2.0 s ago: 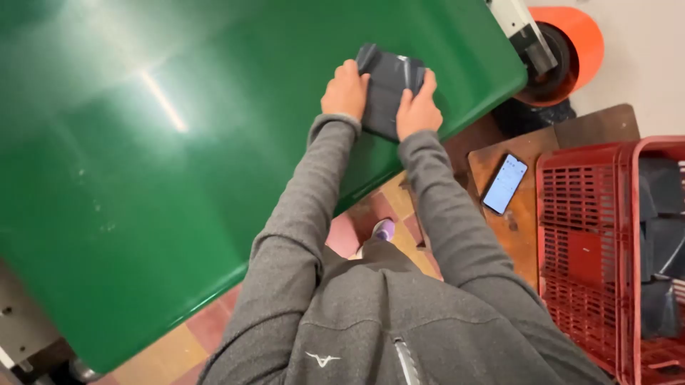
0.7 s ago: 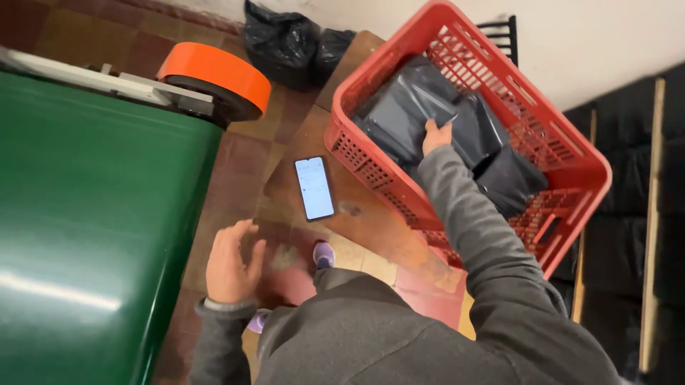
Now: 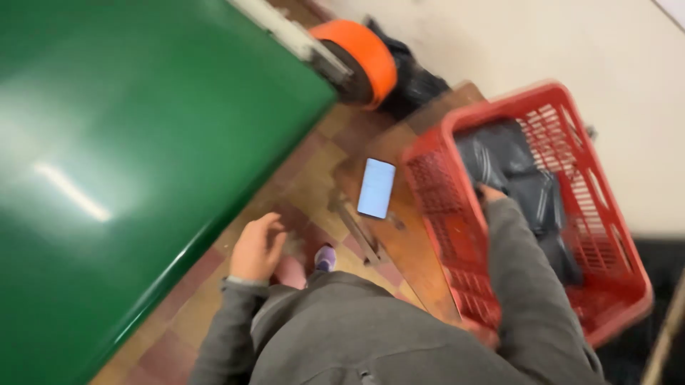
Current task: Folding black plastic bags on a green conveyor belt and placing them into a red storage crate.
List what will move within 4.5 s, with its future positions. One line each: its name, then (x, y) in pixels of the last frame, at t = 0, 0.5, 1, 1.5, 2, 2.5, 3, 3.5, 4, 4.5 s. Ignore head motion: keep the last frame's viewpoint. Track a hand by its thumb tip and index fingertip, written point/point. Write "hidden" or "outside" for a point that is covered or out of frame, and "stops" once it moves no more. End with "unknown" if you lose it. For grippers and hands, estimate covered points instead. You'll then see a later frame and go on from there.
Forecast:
black plastic bag: hidden outside outside outside outside outside outside outside outside (73, 248)
left hand: (281, 235)/(275, 216) (193, 251)/(172, 227) (72, 302)/(13, 274) outside/(0, 318) outside outside outside (13, 211)/outside outside (36, 257)/(20, 264)
right hand: (477, 183)/(471, 196) (283, 189)/(285, 169) (123, 276)/(76, 239) (162, 252)/(138, 251) (20, 115)/(20, 105) (32, 117)/(28, 101) (33, 185)/(10, 181) outside (2, 298)/outside (115, 253)/(117, 250)

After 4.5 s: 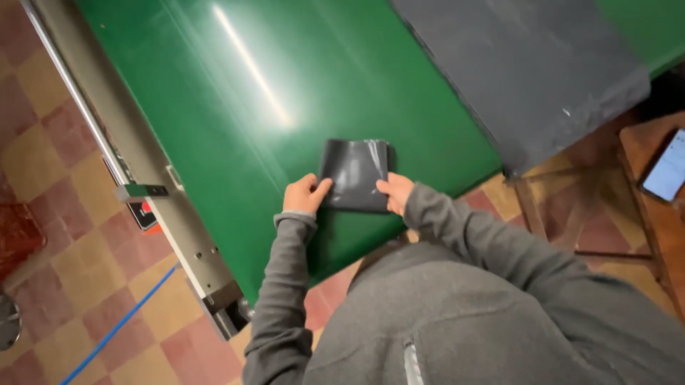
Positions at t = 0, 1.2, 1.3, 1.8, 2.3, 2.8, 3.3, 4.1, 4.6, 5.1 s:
black plastic bag: (355, 175) (370, 160) (370, 160) (370, 160) (370, 160) (370, 160) (370, 160) (370, 160) (380, 173) (396, 201)
black plastic bag: (524, 64) outside outside outside outside outside (564, 7) (556, 50) (369, 190) (405, 199)
left hand: (330, 185)/(317, 193) (502, 67)/(495, 72) (451, 16)/(451, 12) (391, 6)/(383, 13) (401, 27)/(435, 12) (481, 69)/(449, 51) (531, 39)/(525, 51) (526, 72)/(517, 66) (355, 174)/(343, 176) (377, 192)/(369, 182)
right hand: (378, 182)/(373, 181) outside outside outside outside (568, 11)/(560, 5) (544, 82)/(530, 81) (572, 55)/(563, 42) (402, 174)/(396, 155) (412, 200)/(411, 156)

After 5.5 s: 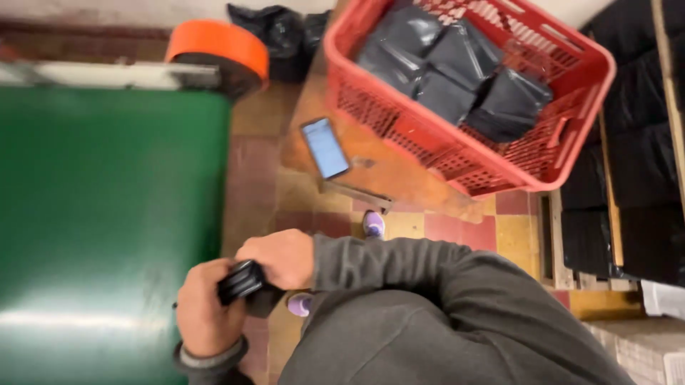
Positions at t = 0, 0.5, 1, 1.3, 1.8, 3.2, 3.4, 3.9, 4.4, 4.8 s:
black plastic bag: (246, 287) (385, 149) (376, 181) (376, 183) hidden hidden hidden hidden hidden hidden
black plastic bag: (248, 284) (387, 149) (378, 180) (377, 183) (412, 137) hidden hidden hidden hidden hidden
black plastic bag: hidden hidden hidden hidden hidden (215, 286) (214, 305) (236, 346) (209, 317) (201, 337)
left hand: (232, 289)/(228, 266) (386, 167)/(384, 138) (348, 160)/(332, 159) (345, 155)/(337, 158) (411, 145)/(384, 142) (341, 360)/(319, 363) (329, 374)/(327, 381) outside outside outside/(163, 374)
right hand: (262, 282)/(235, 268) (415, 135)/(413, 126) (410, 187)/(408, 179) (403, 192)/(405, 179) (397, 168)/(387, 157) (353, 261)/(343, 252) (359, 235)/(356, 215) (263, 291)/(247, 283) (120, 305)/(79, 302) (115, 346)/(97, 358)

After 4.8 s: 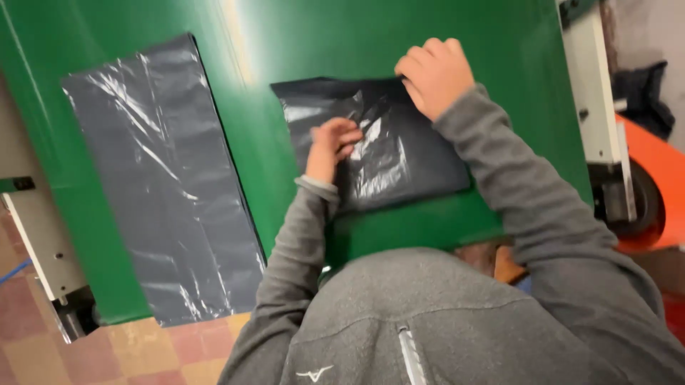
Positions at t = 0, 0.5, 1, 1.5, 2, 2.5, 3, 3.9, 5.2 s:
black plastic bag: (377, 141) (399, 165) (425, 190) (425, 183) (431, 173) stops
black plastic bag: (166, 182) (166, 182) (166, 182) (166, 182) (199, 220) (221, 201) (236, 151) (219, 182) (275, 217)
left hand: (316, 123)/(349, 123) (355, 207)/(326, 183) (414, 198)/(403, 205) (398, 172)/(379, 162) (257, 332)/(225, 302) (159, 295)/(160, 288) (140, 100)/(140, 99) (112, 169)/(165, 154) (245, 204)/(237, 199)
right hand: (405, 83)/(402, 74) (462, 191)/(454, 181) (415, 235)/(401, 225) (446, 205)/(455, 208) (289, 306)/(259, 305) (322, 255)/(318, 246) (247, 95)/(245, 82) (269, 211)/(259, 209) (303, 226)/(307, 214)

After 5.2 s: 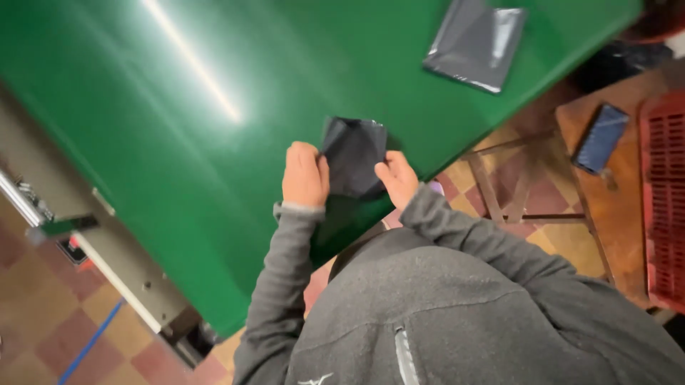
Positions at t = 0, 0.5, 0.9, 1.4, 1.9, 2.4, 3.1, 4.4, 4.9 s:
black plastic bag: (476, 45) (487, 35) (474, 32) (427, 73) (520, 61) outside hidden hidden hidden
black plastic bag: (353, 157) (498, 32) (499, 20) (453, 67) (595, 45) outside outside hidden hidden
black plastic bag: hidden hidden hidden hidden hidden hidden hidden (380, 143) (349, 147)
left hand: (320, 153)/(312, 149) (459, 20)/(445, 23) (465, 20)/(437, 15) (430, 61)/(411, 56) (522, 62)/(537, 41) (574, 151)/(587, 132) (461, 185)/(450, 203) (385, 251)/(383, 236) (277, 161)/(273, 158)
right hand: (379, 166)/(377, 155) (516, 24)/outside (501, 24)/outside (549, 46)/outside (542, 71)/(574, 7) outside (656, 133)/(667, 136) (477, 200)/(461, 192) (396, 100)/(402, 88)

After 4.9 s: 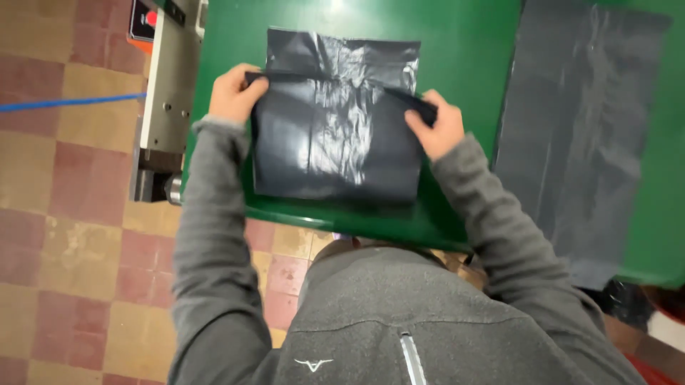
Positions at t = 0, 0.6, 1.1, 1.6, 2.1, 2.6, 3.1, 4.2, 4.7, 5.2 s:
black plastic bag: (338, 123) (335, 120) (339, 144) (345, 156) (364, 164) (340, 178) (323, 185) stops
black plastic bag: (583, 141) (583, 141) (583, 141) (583, 141) (583, 141) (583, 141) (516, 182) (491, 124) (496, 147) (504, 145)
left hand: (266, 85)/(265, 79) (276, 44)/(258, 17) (237, 97)/(294, 105) (286, 200)/(285, 197) (334, 148)/(340, 165) (373, 213)/(369, 193) (487, 277)/(502, 271) (518, 100)/(511, 74) (424, 106)/(460, 111) (464, 180)/(470, 171)
right hand: (407, 115)/(419, 109) (383, 70)/(395, 45) (394, 162)/(389, 155) (371, 212)/(361, 192) (384, 202)/(386, 202) (414, 274)/(405, 270) (512, 287)/(516, 266) (562, 70)/(577, 50) (579, 178)/(583, 171) (524, 195)/(526, 171)

